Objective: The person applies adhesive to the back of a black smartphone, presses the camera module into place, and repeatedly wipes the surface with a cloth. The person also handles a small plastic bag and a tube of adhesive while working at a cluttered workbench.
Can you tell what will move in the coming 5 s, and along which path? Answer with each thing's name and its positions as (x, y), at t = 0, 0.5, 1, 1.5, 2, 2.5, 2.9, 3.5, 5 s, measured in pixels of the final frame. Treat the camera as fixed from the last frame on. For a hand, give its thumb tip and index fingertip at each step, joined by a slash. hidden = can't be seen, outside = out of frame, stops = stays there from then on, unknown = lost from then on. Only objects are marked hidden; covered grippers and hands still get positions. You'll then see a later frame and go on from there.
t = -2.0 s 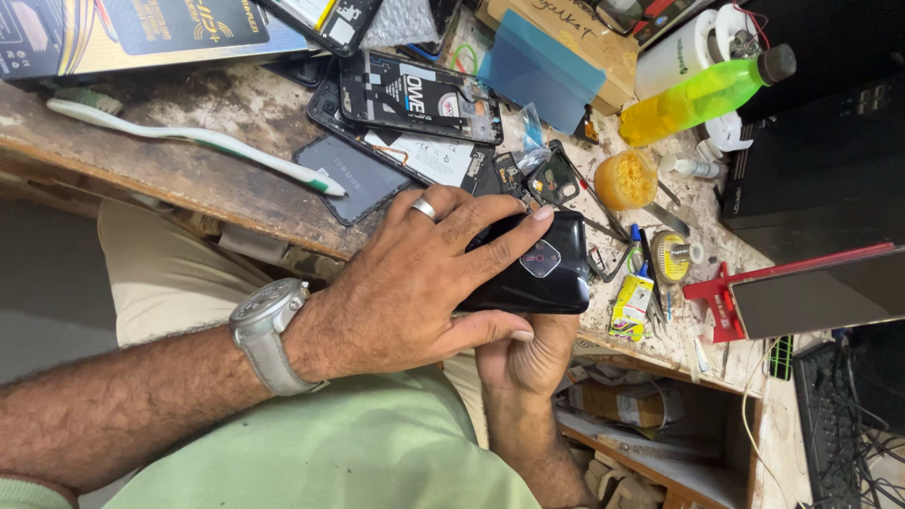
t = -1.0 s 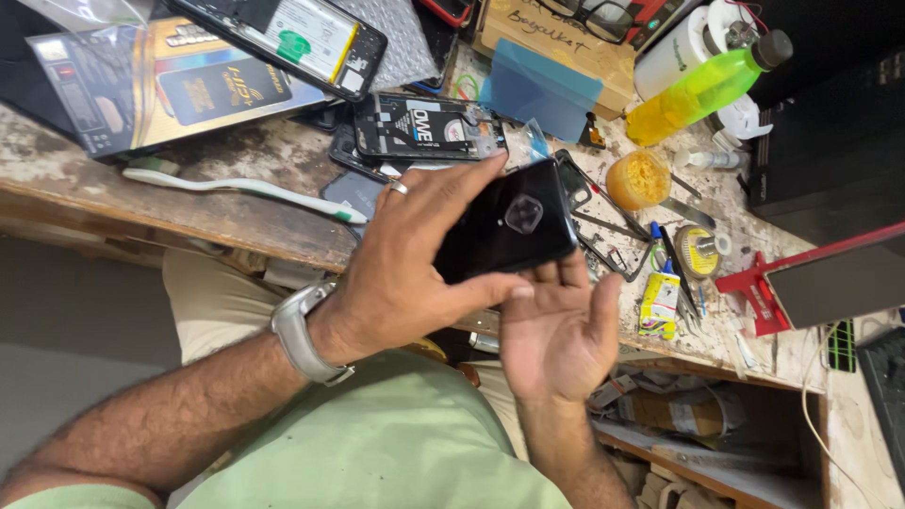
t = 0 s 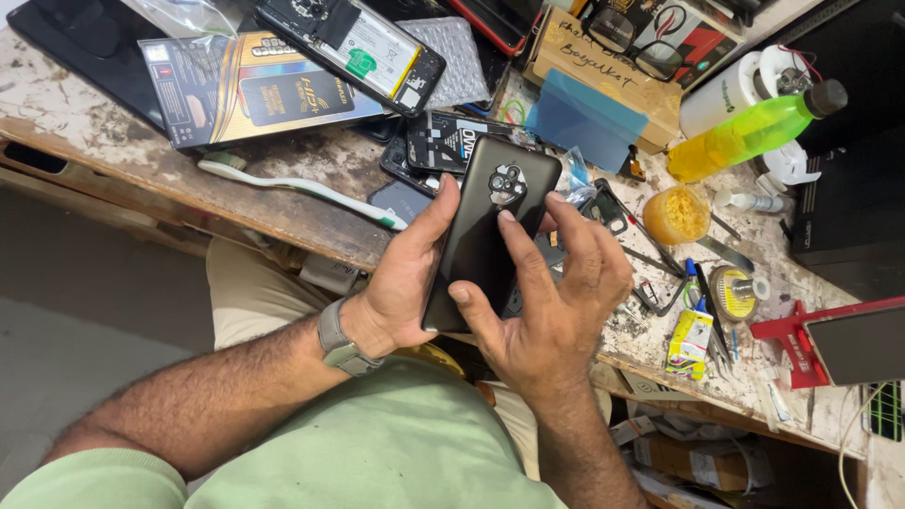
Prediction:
black phone back cover: (489, 236) (492, 240) (509, 256) (512, 268) (500, 248) (518, 261) (545, 277) (431, 240) (445, 206)
square camera lens cover: (506, 185) (512, 191) (527, 204) (525, 219) (512, 192) (530, 203) (559, 216) (389, 200) (406, 166)
left hand: (440, 176)/(529, 197) (447, 186)/(530, 201) (466, 206)/(542, 218) (472, 214)/(539, 221) (452, 182)/(545, 195) (472, 192)/(565, 209) (512, 209)/(604, 227) (380, 185)/(479, 161) (351, 183)/(406, 163)
right hand: (451, 285)/(510, 222) (449, 282)/(508, 216) (461, 283)/(529, 210) (479, 289)/(548, 212) (571, 332)/(615, 285) (588, 343)/(602, 309) (602, 321)/(515, 291) (452, 308)/(517, 218) (446, 268)/(531, 199)

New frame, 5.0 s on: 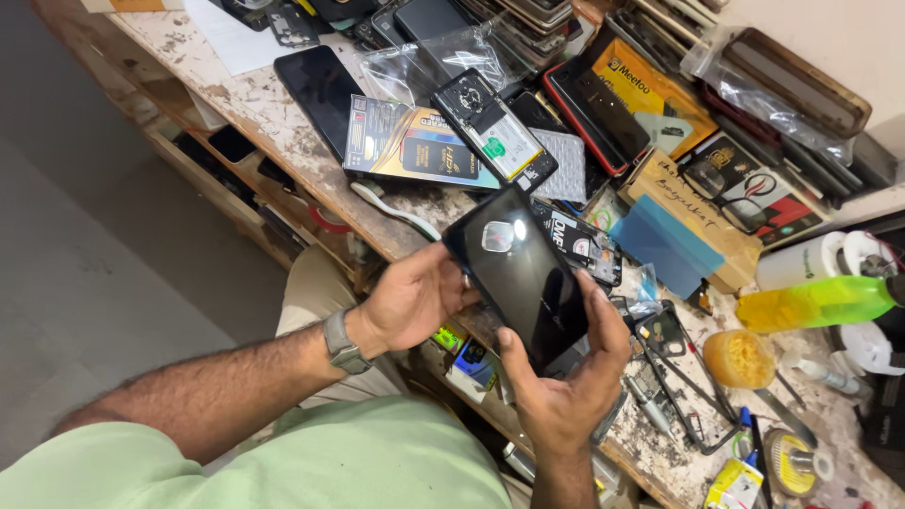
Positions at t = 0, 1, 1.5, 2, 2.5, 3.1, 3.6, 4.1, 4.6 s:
black phone back cover: (519, 277) (511, 212) (506, 213) (508, 214) (509, 218) (512, 218) (512, 225) (524, 258) (505, 307)
square camera lens cover: (498, 236) (493, 172) (492, 171) (494, 173) (494, 177) (495, 177) (496, 180) (512, 205) (506, 253)
left hand: (448, 237)/(496, 235) (402, 212)/(431, 141) (447, 258)/(476, 187) (448, 259)/(479, 189) (445, 258)/(474, 188) (450, 260)/(480, 190) (439, 256)/(463, 192) (435, 261)/(449, 229) (460, 281)/(540, 273)
right hand: (505, 328)/(596, 291) (490, 266)/(571, 224) (489, 267)/(569, 226) (490, 268)/(573, 227) (491, 272)/(574, 234) (491, 272)/(576, 232) (496, 276)/(576, 242) (502, 301)/(592, 284) (468, 356)/(557, 329)

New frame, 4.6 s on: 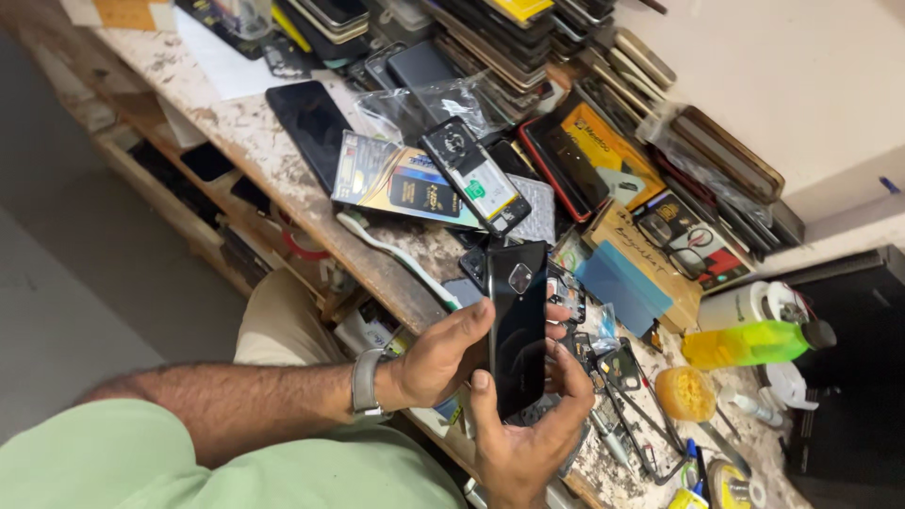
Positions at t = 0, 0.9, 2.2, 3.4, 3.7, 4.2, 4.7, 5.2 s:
black phone back cover: (518, 328) (454, 110) (470, 116) (480, 124) (477, 125) (484, 129) (473, 240) (467, 276)
square camera lens cover: (519, 279) (438, 83) (454, 93) (465, 104) (463, 105) (469, 107) (475, 203) (466, 226)
left hand: (484, 301)/(548, 298) (393, 188)/(433, 154) (412, 200)/(439, 167) (414, 198)/(447, 166) (414, 196)/(446, 166) (415, 202)/(446, 173) (442, 254)/(472, 194) (438, 279)/(497, 228)
right hand: (478, 374)/(562, 350) (451, 148)/(490, 99) (466, 165)/(505, 111) (479, 174)/(510, 109) (477, 175)/(507, 111) (480, 182)/(513, 115) (455, 309)/(520, 256) (468, 346)/(522, 294)

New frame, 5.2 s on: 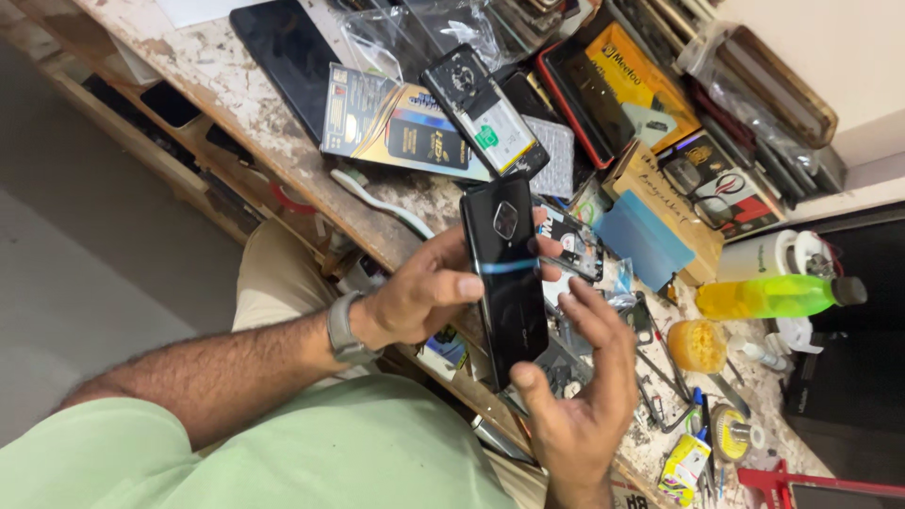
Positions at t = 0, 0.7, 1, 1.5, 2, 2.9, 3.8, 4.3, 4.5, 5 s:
black phone back cover: (506, 280) (560, 299) (553, 318) (534, 315) (524, 317) (527, 311) (527, 312) (523, 316) stops
square camera lens cover: (505, 221) (592, 282) (581, 287) (567, 279) (564, 283) (608, 306) (574, 293) (561, 288) (560, 285) (560, 297)
left hand: (478, 292)/(537, 216) (571, 348)/(581, 225) (556, 319)/(556, 294) (538, 317)/(549, 283) (531, 316)/(547, 275) (527, 315)/(540, 279) (528, 314)/(542, 280) (527, 322)/(540, 287) stops
right hand: (508, 358)/(569, 298) (600, 301)/(616, 285) (588, 298)/(592, 282) (572, 288)/(578, 269) (557, 290)/(579, 267) (618, 312)/(632, 300) (586, 300)/(599, 287) (576, 292)/(589, 282) (575, 286)/(586, 273) (574, 292)/(585, 281)

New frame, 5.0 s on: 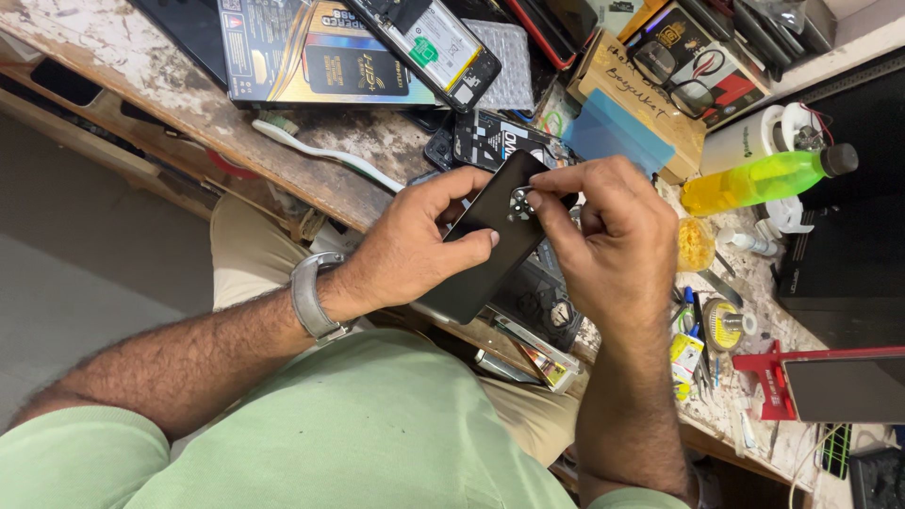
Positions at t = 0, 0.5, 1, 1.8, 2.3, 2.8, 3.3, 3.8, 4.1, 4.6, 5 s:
black phone back cover: (488, 238) (482, 243) (475, 240) (474, 237) (469, 236) (475, 227) (509, 207) (490, 193) (503, 171) (502, 172) (494, 178)
square camera lens cover: (522, 204) (523, 203) (514, 208) (507, 211) (503, 202) (505, 191) (517, 148) (495, 140) (485, 128) (484, 130) (470, 141)
left hand: (493, 243)/(506, 203) (488, 243)/(506, 203) (490, 218)/(489, 204) (492, 213)/(480, 193) (486, 211)/(472, 186) (481, 199)/(476, 185) (488, 165)/(498, 150) (465, 161)/(464, 112) (411, 138)/(454, 130) (405, 124)/(448, 129) (441, 124)/(456, 132)
right hand: (537, 196)/(545, 181) (539, 198)/(579, 153) (529, 205)/(562, 151) (523, 200)/(570, 158) (516, 214)/(559, 158) (593, 188)/(565, 174) (573, 264)/(467, 219) (500, 265)/(499, 203) (484, 229)/(574, 179) (482, 230)/(574, 179) (474, 236)/(560, 185)

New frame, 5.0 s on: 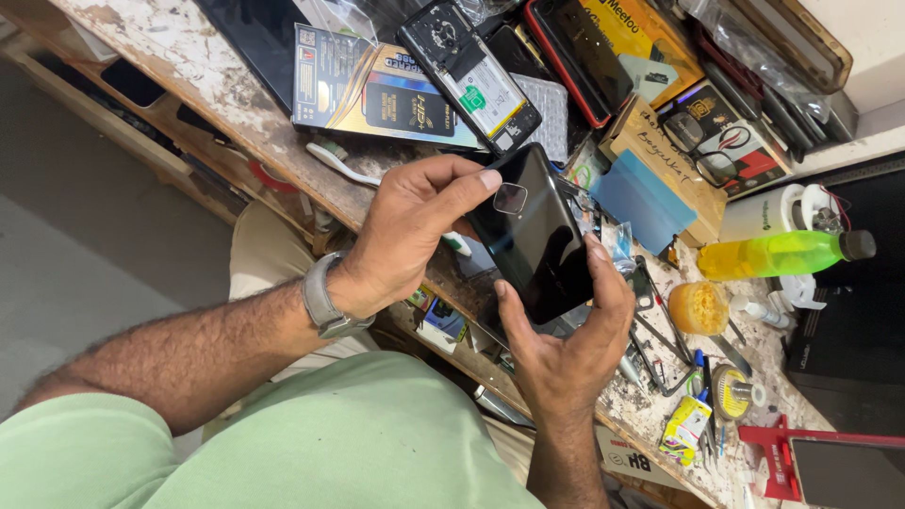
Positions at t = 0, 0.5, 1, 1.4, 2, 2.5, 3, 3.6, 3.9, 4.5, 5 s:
black phone back cover: (529, 236) (527, 237) (514, 209) (513, 225) (518, 267) (530, 298) (516, 306) (506, 303) (499, 311) (528, 284) (557, 290)
square camera lens cover: (511, 199) (509, 199) (494, 172) (508, 186) (520, 233) (559, 277) (547, 281) (551, 266) (545, 264) (564, 306) (575, 341)
left hand: (486, 180)/(498, 188) (480, 187)/(495, 185) (455, 154)/(479, 162) (464, 158)/(506, 132) (516, 247)/(553, 184) (526, 273)/(533, 240) (515, 281)/(523, 221) (531, 272)/(532, 261) (519, 279)/(539, 250) (516, 269)/(508, 200) (529, 288)/(524, 234)
right hand: (501, 287)/(595, 253) (499, 287)/(592, 251) (489, 264)/(578, 217) (496, 287)/(578, 236) (502, 338)/(578, 278) (554, 311)/(605, 265) (551, 291)/(592, 245) (550, 275)/(567, 260) (564, 265)/(573, 260) (572, 309)/(590, 311) (574, 338)/(591, 360)

